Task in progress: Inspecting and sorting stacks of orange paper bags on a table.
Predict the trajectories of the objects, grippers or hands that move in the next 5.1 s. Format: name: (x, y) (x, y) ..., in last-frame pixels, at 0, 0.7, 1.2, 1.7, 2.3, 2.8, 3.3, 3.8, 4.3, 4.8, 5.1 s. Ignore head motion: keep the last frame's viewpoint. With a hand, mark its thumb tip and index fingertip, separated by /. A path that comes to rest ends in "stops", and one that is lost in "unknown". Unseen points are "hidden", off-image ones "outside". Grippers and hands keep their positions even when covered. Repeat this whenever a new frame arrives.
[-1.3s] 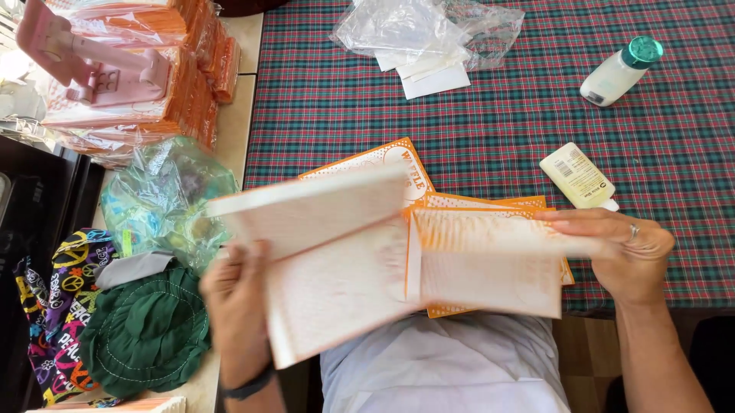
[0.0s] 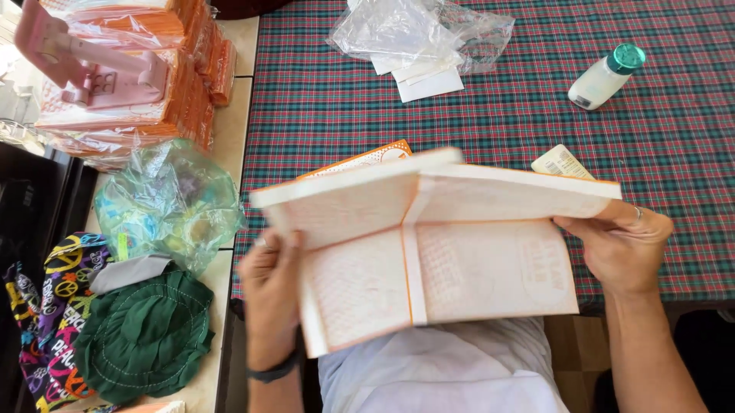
bunch of folded orange-and-white paper bags: (354, 243) (530, 225) (502, 201) (340, 167) (472, 228) (553, 229) (649, 235) (496, 223) (278, 193) (484, 230) (507, 233)
orange printed paper bag: hidden hidden (534, 194) (480, 232) hidden hidden hidden hidden hidden hidden hidden
orange printed paper bag: hidden hidden hidden hidden hidden (386, 203) (485, 227) hidden hidden hidden hidden
left hand: (297, 237)/(304, 244) (440, 225)/(452, 224) (410, 193)/(420, 191) (262, 155)/(265, 167) (391, 199)/(403, 199) (322, 202)/(332, 191) (460, 224)/(453, 221) (426, 204)/(426, 228) (206, 208)/(219, 230) (392, 205)/(406, 218) (426, 197)/(450, 190)
right hand: (555, 219)/(569, 201) (606, 194)/(602, 152) (603, 156)/(603, 123) (556, 227)/(535, 222) (526, 206)/(539, 187) (606, 201)/(619, 190) (649, 195)/(648, 189) (551, 203)/(558, 182) (563, 223)/(555, 213) (548, 228)/(551, 186) (557, 216)/(550, 197)

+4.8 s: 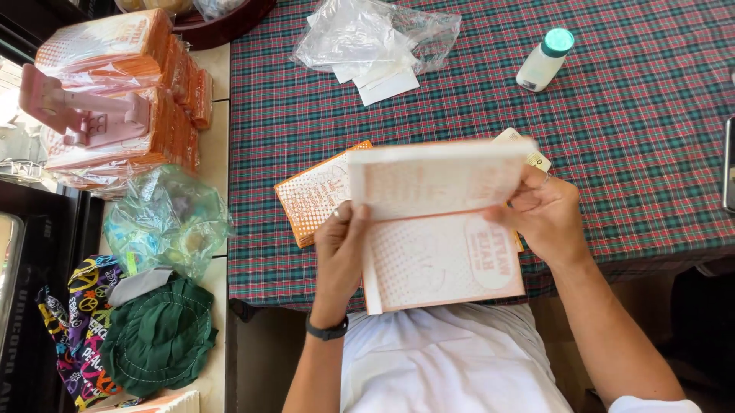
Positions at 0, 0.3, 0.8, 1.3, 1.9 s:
bunch of folded orange-and-white paper bags: (440, 220) (457, 221) (455, 210) (413, 228) (301, 179)
left hand: (358, 206)/(372, 216) (382, 196)/(401, 189) (382, 203)/(386, 198) (365, 210)/(365, 182) (218, 202)/(218, 191)
right hand: (494, 213)/(494, 175) (502, 201)/(495, 185) (506, 182)/(516, 161) (494, 185)/(502, 174) (479, 210)/(464, 217)

